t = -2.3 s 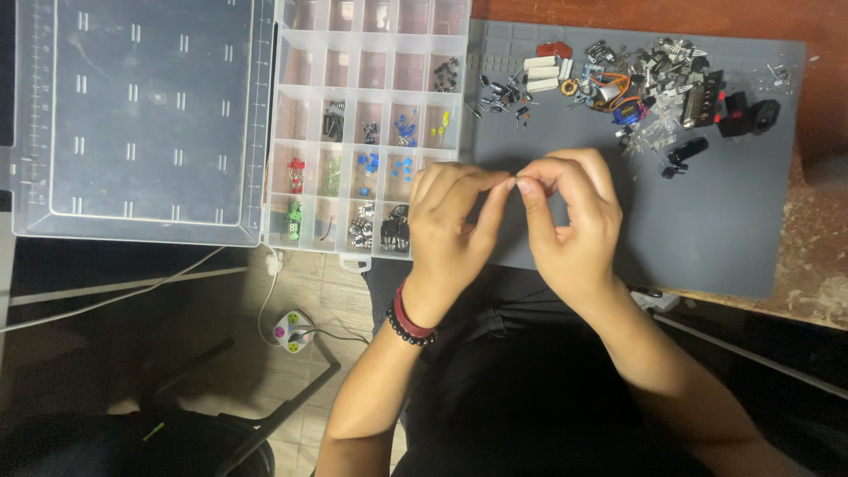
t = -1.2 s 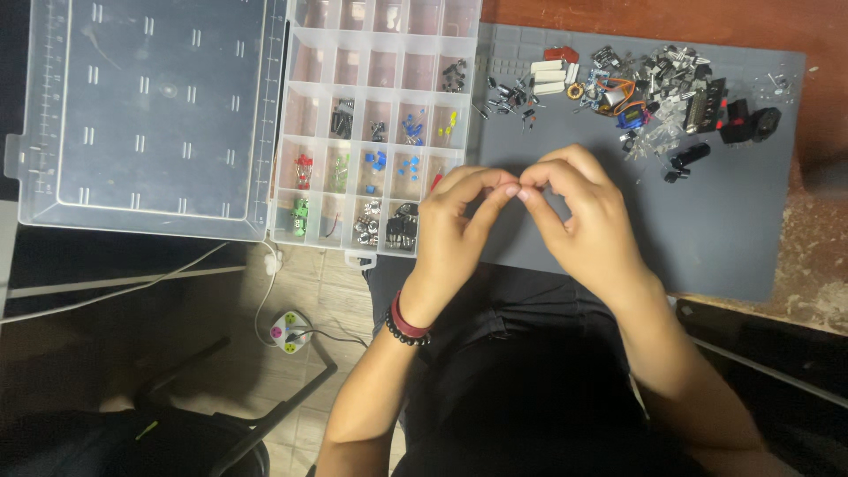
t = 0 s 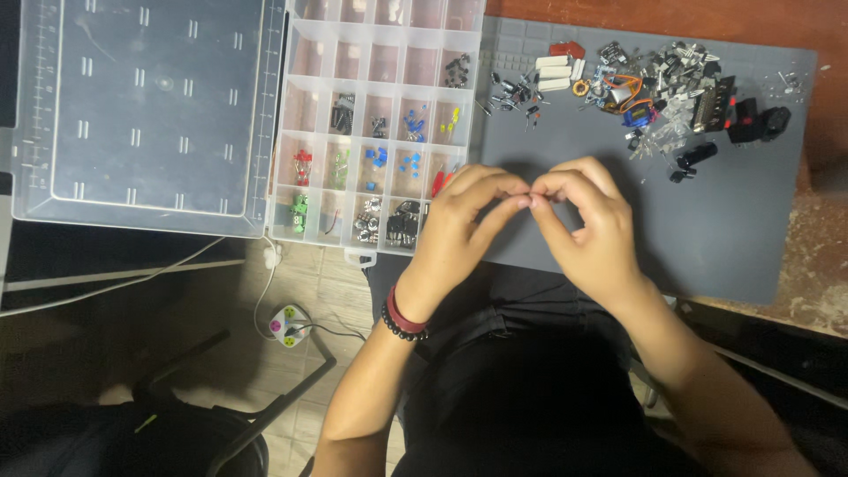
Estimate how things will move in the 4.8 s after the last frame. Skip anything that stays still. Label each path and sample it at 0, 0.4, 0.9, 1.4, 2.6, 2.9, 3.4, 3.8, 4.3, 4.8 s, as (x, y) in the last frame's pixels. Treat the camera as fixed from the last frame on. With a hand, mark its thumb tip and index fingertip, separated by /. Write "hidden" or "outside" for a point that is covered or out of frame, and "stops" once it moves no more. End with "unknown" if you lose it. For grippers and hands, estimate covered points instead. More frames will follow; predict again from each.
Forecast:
small black capacitor: (530, 195) (525, 187) (520, 202) (511, 187) hidden hidden hidden hidden hidden hidden
small black capacitor: hidden hidden hidden hidden hidden hidden hidden (540, 86) (552, 147) (570, 159)
left hand: (528, 201)/(530, 189) (522, 188)/(523, 188) (518, 203)/(520, 199) (502, 190)/(505, 183) (366, 120)/(372, 119) (410, 165)/(412, 161) (467, 200)/(472, 189) (477, 186)/(484, 173) (546, 163)/(548, 151) (558, 171)/(566, 152)
right hand: (534, 193)/(536, 194) (537, 190)/(529, 186) (524, 203)/(518, 205) (516, 188)/(520, 193) (544, 183)/(548, 179) (538, 135)/(546, 122) (545, 110)/(530, 96) (553, 91)/(548, 91) (559, 147)/(554, 135) (560, 161)/(571, 153)

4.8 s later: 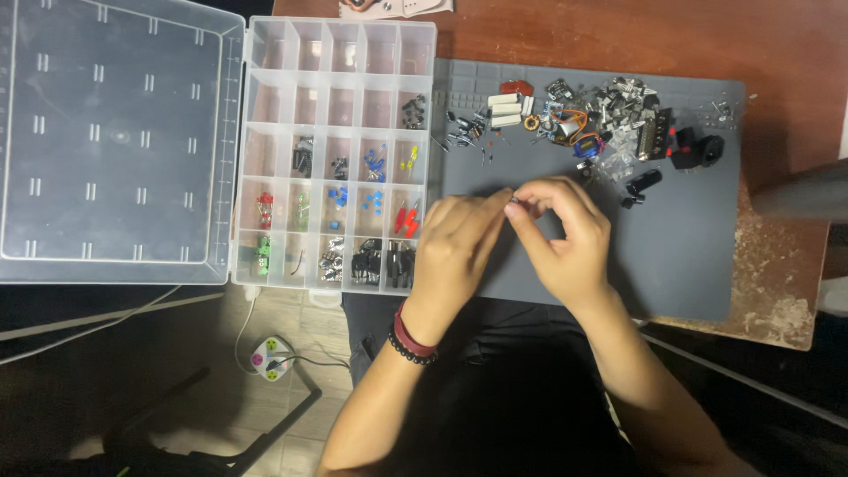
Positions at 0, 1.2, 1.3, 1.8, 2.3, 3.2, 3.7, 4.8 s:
small black capacitor: (514, 200) (524, 203) (524, 201) (524, 205) (525, 210) (498, 211) (496, 212) (481, 229)
left hand: (504, 212)/(509, 195) (515, 217)/(517, 205) (519, 219)/(522, 208) (515, 214)/(517, 207) (516, 215)/(514, 216) (497, 217)/(502, 208) (494, 218)/(496, 206) (473, 238)/(479, 231)
right hand: (506, 201)/(516, 193) (533, 201)/(526, 193) (532, 202)/(525, 196) (528, 202)/(523, 198) (534, 207)/(527, 202) (514, 206)/(506, 207) (508, 207)/(505, 209) (491, 229)/(486, 232)

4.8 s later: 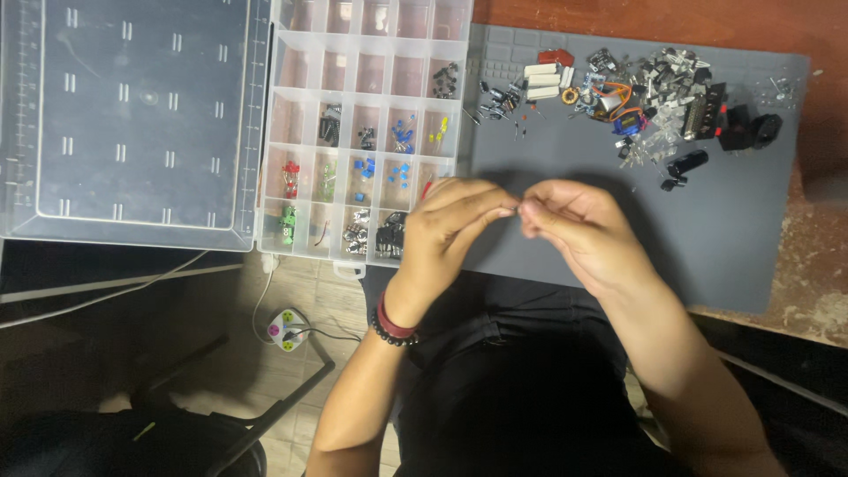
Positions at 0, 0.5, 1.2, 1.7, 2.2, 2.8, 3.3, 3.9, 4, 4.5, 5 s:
small black capacitor: (517, 204) (364, 120) hidden hidden hidden hidden hidden hidden hidden hidden hidden
small capacitor with long leads: hidden hidden hidden (525, 105) (475, 166) (512, 181) (459, 185) (476, 177) (485, 170) (524, 163) hidden
small black capacitor: hidden hidden hidden hidden hidden hidden hidden (513, 136) (502, 158) (529, 163) (528, 166)
left hand: (511, 212)/(517, 205) (366, 123)/(365, 112) (393, 163)/(392, 149) (426, 176)/(425, 162) (466, 187)/(466, 179) (507, 199)/(514, 181) (454, 193)/(456, 185) (471, 185)/(472, 175) (483, 176)/(484, 165) (522, 166)/(529, 158) (522, 170)/(528, 160)
right hand: (525, 205)/(518, 208) (567, 144)/(568, 144) (487, 112)/(486, 112) (534, 107)/(531, 112) (488, 169)/(480, 164) (511, 187)/(512, 168) (484, 145)/(493, 125) (512, 143)/(515, 133) (498, 173)/(502, 149) (535, 156)/(527, 156) (535, 170)/(533, 159)

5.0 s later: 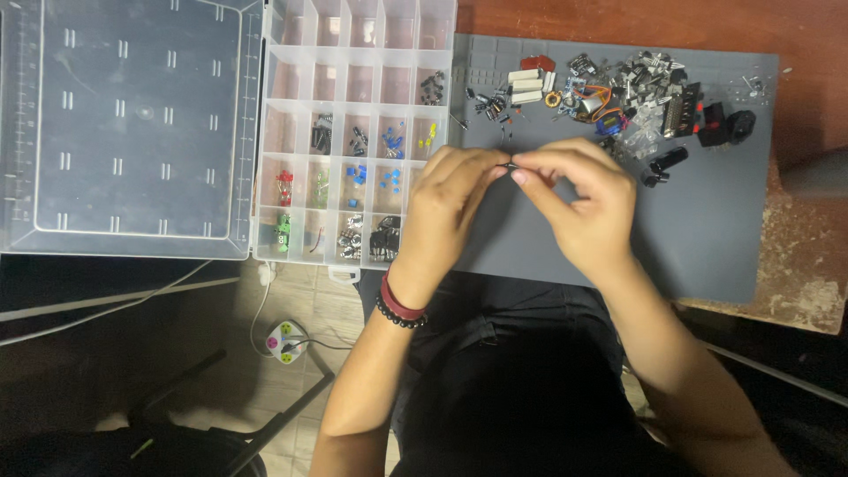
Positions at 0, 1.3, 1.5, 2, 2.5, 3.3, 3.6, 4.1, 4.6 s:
small black capacitor: (511, 166) (499, 170) (529, 184) (535, 193) (525, 192) (524, 190) (519, 192) (515, 193) (506, 209)
left hand: (505, 169)/(510, 160) (503, 175)/(512, 165) (530, 195)/(531, 183) (530, 204)/(534, 194) (519, 198)/(522, 193) (518, 196)/(519, 188) (504, 191)/(513, 187) (512, 198)/(511, 190) (496, 204)/(501, 200)
right hand: (518, 169)/(516, 158) (527, 192)/(538, 181) (534, 188)/(536, 165) (541, 188)/(540, 188) (530, 190)/(534, 190) (532, 184)/(527, 186) (526, 184)/(525, 189) (520, 187)/(517, 197) (516, 198)/(506, 221)

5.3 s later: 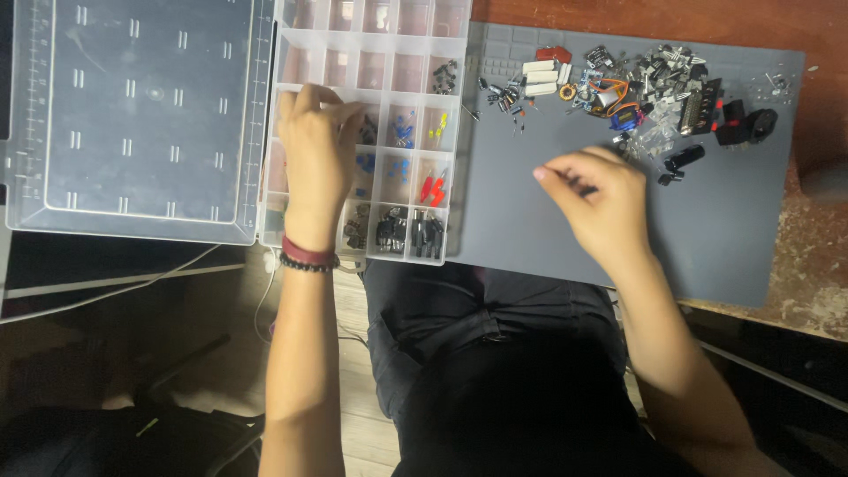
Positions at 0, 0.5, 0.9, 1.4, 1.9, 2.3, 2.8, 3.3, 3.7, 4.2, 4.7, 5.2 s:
small black capacitor: hidden hidden (511, 119) (513, 178) (522, 171) (525, 173) (535, 177) (534, 173) (529, 175) (512, 166) (522, 168) (511, 164)
left hand: (359, 112)/(366, 104) (394, 159)/(393, 143) (429, 166)/(435, 154) (510, 185)/(508, 181) (519, 176)/(518, 175) (523, 177)/(523, 171) (524, 186)/(534, 179) (521, 178)/(526, 172) (531, 190)/(525, 163) (517, 174)/(515, 156) (521, 177)/(519, 162) (503, 160)/(506, 157)
right hand: (542, 173)/(544, 177) (512, 147)/(514, 118) (513, 122)/(518, 129) (519, 173)/(512, 170) (526, 165)/(525, 169) (532, 169)/(533, 172) (541, 174)/(543, 184) (543, 174)/(540, 182) (528, 172)/(517, 176) (515, 172)/(510, 151) (535, 156)/(527, 161) (513, 166)/(514, 161)

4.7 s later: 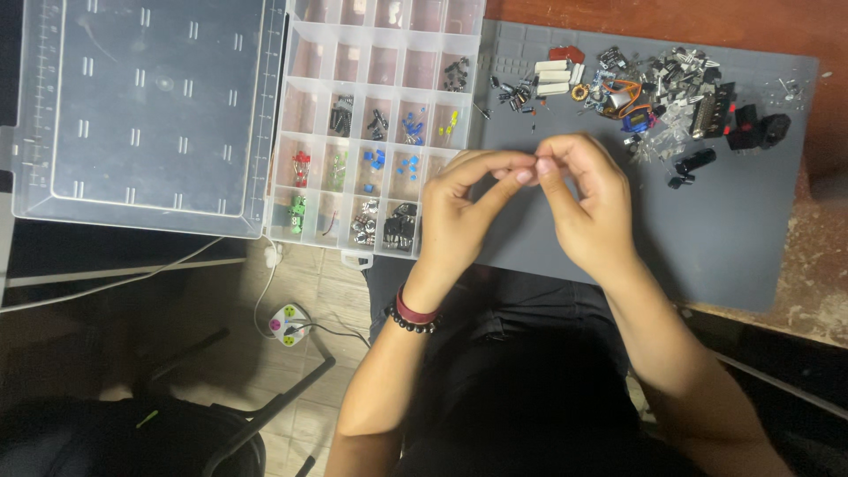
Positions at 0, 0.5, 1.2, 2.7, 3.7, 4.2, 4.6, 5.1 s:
small black capacitor: hidden hidden hidden hidden (557, 150) (554, 157) (544, 161) (552, 165)
left hand: (535, 175)/(533, 160) (516, 157)/(519, 155) (523, 165)/(523, 158) (371, 120)/(374, 124) (552, 160)/(555, 152) (550, 167)/(553, 161) (540, 165)/(540, 163) (546, 170)/(551, 164)
right hand: (548, 154)/(539, 159) (526, 164)/(527, 159) (547, 155)/(531, 181) (544, 133)/(543, 122) (563, 147)/(558, 155) (562, 145)/(554, 172) (548, 162)/(552, 158) (556, 160)/(557, 164)

